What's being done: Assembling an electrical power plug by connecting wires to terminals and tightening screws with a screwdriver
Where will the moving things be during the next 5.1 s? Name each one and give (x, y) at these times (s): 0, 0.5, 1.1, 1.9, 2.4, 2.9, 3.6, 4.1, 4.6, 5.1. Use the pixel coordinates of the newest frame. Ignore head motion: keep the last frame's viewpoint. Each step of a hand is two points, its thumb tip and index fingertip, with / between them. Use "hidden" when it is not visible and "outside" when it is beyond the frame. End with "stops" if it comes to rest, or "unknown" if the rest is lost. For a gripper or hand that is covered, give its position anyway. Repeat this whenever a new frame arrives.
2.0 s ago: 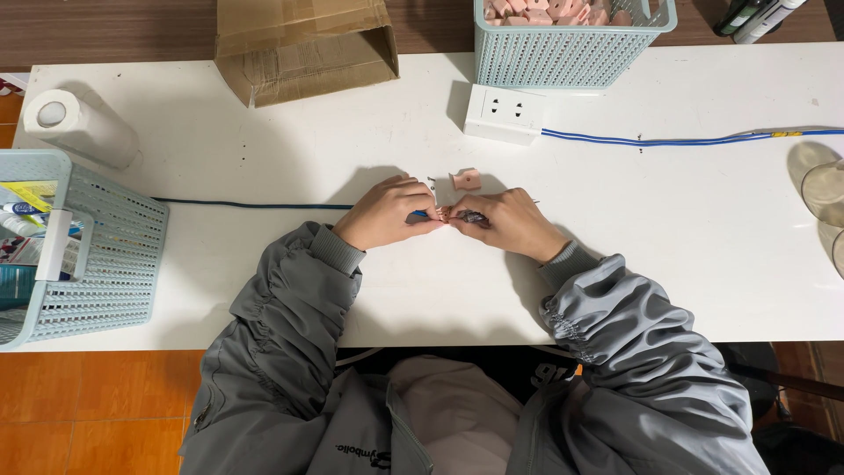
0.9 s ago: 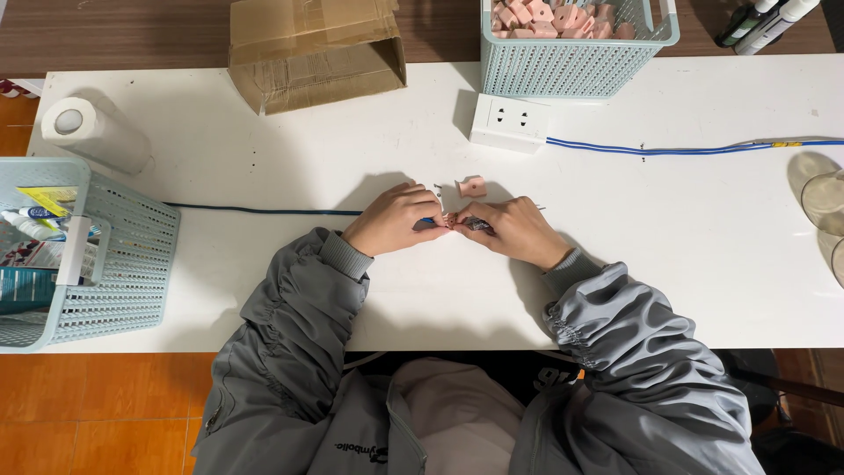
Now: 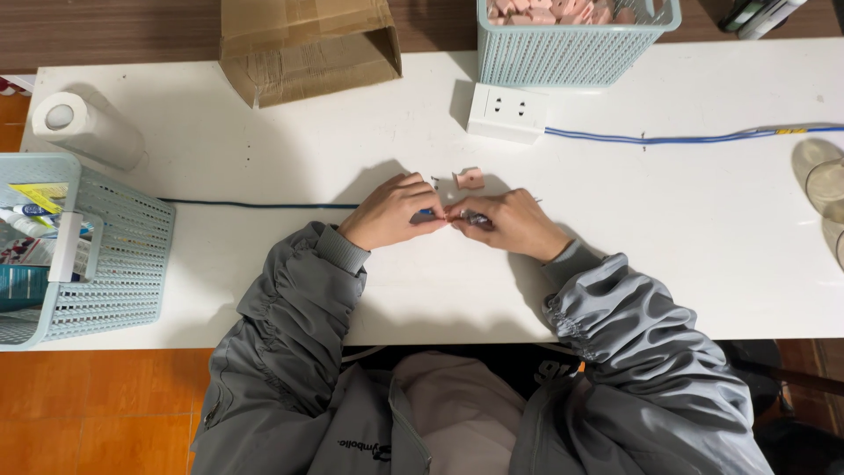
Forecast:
clear-handled tester screwdriver: (480, 219) (484, 204) (482, 207) (478, 207) (480, 203) (492, 207) (485, 210) (494, 169) (517, 151) (516, 154)
small pink cord clamp: (412, 177) (412, 177) (412, 177) (412, 177) (412, 177) (412, 177) (412, 177) (412, 177) (440, 195) (451, 203)
left hand: (443, 221)/(435, 219) (439, 212)/(436, 199) (440, 215)/(434, 213) (440, 221)/(432, 218) (441, 218)/(432, 219) (440, 220)/(436, 214) (428, 201)/(432, 194) (410, 190)/(410, 164) (442, 210)/(441, 192) (456, 217)/(453, 202)
right hand: (458, 226)/(455, 215) (463, 207)/(466, 197) (459, 209)/(457, 199) (459, 211)/(462, 204) (458, 210)/(463, 201) (465, 218)/(460, 197) (464, 224)/(464, 201) (497, 185)/(488, 140) (505, 162)/(511, 133) (504, 162)/(516, 131)

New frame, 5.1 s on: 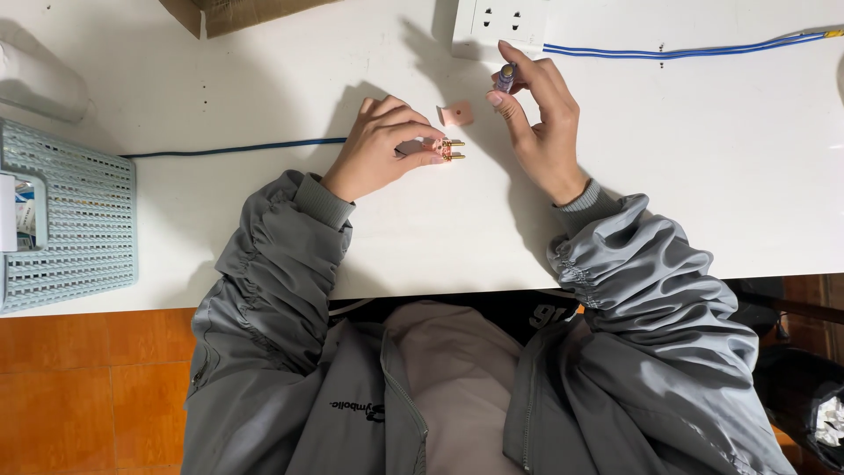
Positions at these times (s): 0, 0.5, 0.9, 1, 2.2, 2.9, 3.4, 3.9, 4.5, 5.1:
clear-handled tester screwdriver: (505, 79) (471, 112) (467, 116) (466, 120) (451, 131) (454, 130) (454, 127) (514, 75) (489, 120) (472, 141)
pink plug cover: (458, 113) (458, 113) (458, 113) (458, 113) (458, 113) (458, 113) (458, 113) (458, 113) (451, 119) (440, 147)
left hand: (442, 160)/(439, 142) (449, 161)/(440, 149) (447, 164)/(439, 147) (446, 164)/(440, 145) (450, 165)/(435, 149) (446, 163)/(434, 148) (447, 162)/(434, 149) (426, 138)/(424, 114) (420, 126)/(415, 123) (432, 137)/(428, 134)
right hand: (492, 91)/(504, 50) (471, 120)/(479, 71) (471, 119)/(470, 78) (469, 121)/(465, 85) (455, 127)/(439, 101) (462, 129)/(446, 102) (454, 134)/(447, 103) (498, 89)/(498, 51) (449, 139)/(458, 114) (442, 163)/(452, 139)

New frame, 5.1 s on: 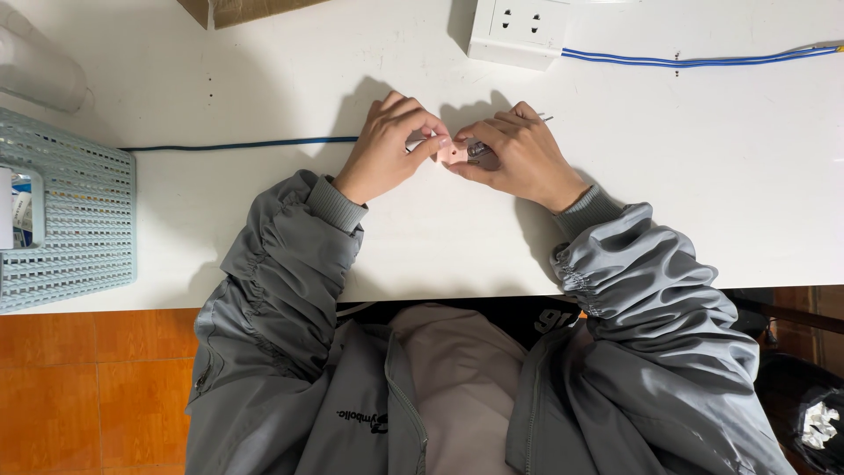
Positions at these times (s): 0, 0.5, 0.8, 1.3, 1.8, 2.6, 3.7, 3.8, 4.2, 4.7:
clear-handled tester screwdriver: (485, 145) (483, 144) (483, 145) (486, 152) (497, 138) (463, 110) (477, 120) stops
pink plug body with brass pins: (452, 156) (452, 156) (451, 155) (456, 152) (462, 135) (391, 57) (437, 96) (439, 95) (440, 96) (443, 101)
pink plug cover: (454, 150) (452, 151) (452, 150) (456, 148) (456, 135) (383, 57) (433, 97) (436, 96) (436, 97) (439, 102)
left hand: (445, 140)/(441, 136) (444, 141)/(441, 137) (445, 142)/(442, 138) (454, 151)/(449, 136) (451, 155)/(461, 125) (389, 78)/(379, 50) (441, 116)/(447, 99) (442, 117)/(446, 99) (443, 117)/(449, 99) (437, 107)/(449, 97)
right hand: (454, 166)/(464, 142) (454, 167)/(467, 142) (458, 168)/(470, 142) (454, 160)/(463, 139) (454, 153)/(468, 123) (430, 119)/(430, 109) (449, 111)/(446, 107) stops

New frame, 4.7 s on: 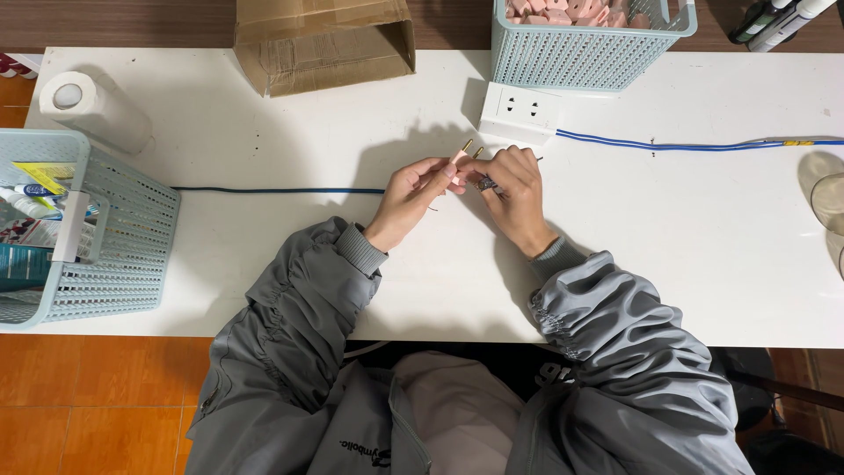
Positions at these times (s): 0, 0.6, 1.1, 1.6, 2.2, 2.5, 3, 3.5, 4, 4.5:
clear-handled tester screwdriver: (491, 182) (495, 179) (569, 308) (572, 219) (515, 186) (510, 193) (505, 191) (501, 192) (541, 153) (511, 149)
pink plug body with brass pins: (460, 164) (460, 160) (453, 151) (452, 149) (452, 157) (466, 166) (470, 167) (468, 168) (460, 163) (430, 135)
pink plug cover: (459, 164) (459, 160) (452, 152) (450, 150) (452, 159) (464, 168) (469, 168) (467, 169) (460, 164) (430, 136)
left hand: (457, 168)/(466, 161) (458, 170)/(463, 160) (444, 163)/(451, 155) (442, 158)/(450, 152) (447, 161)/(452, 153) (462, 172)/(466, 168) (469, 183)/(468, 175) (461, 181)/(462, 177) (444, 170)/(453, 167) (416, 143)/(424, 141)
right hand: (466, 176)/(465, 169) (469, 173)/(471, 169) (552, 286)/(552, 286) (537, 187)/(540, 192) (484, 169)/(489, 167) (480, 182)/(483, 176) (477, 180)/(482, 176) (476, 183)/(480, 179) (526, 149)/(520, 138) (507, 156)/(523, 136)

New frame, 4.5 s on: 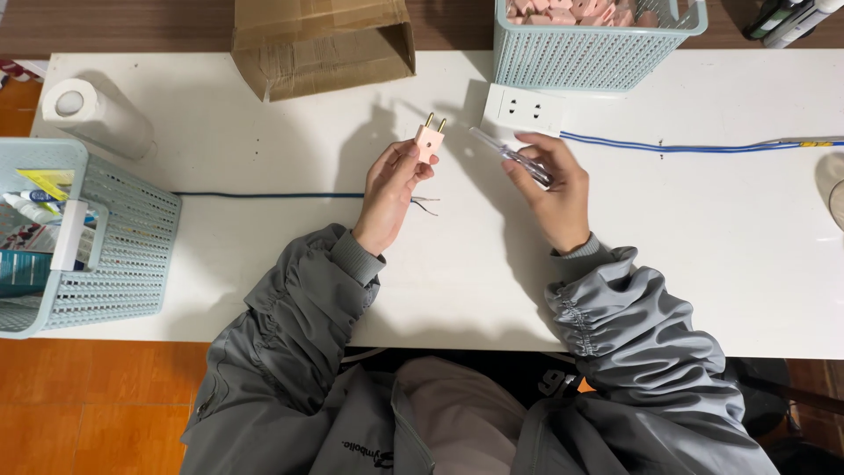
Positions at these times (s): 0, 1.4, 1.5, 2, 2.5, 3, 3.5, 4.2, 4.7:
clear-handled tester screwdriver: (512, 156) (481, 167) (482, 169) (483, 167) (484, 169) (481, 166) (481, 166) (464, 180) (465, 181)
pink plug body with brass pins: (429, 141) (444, 151) (447, 151) (447, 152) (446, 153) (444, 151) (444, 150) (433, 150) (435, 149)
pink plug cover: (429, 142) (444, 153) (447, 154) (447, 155) (446, 156) (444, 153) (444, 153) (432, 153) (434, 151)
left hand: (414, 149)/(422, 147) (443, 171)/(433, 159) (443, 172)/(435, 161) (442, 171)/(434, 161) (442, 172)/(433, 161) (441, 171)/(432, 160) (441, 170)/(432, 160) (431, 167)/(427, 159) (430, 163)/(427, 155)
right hand: (507, 163)/(523, 142) (485, 174)/(489, 171) (490, 169)/(488, 172) (484, 173)/(488, 169) (482, 176)/(491, 163) (486, 173)/(490, 166) (488, 172)/(489, 168) (471, 187)/(471, 196) (473, 185)/(467, 196)

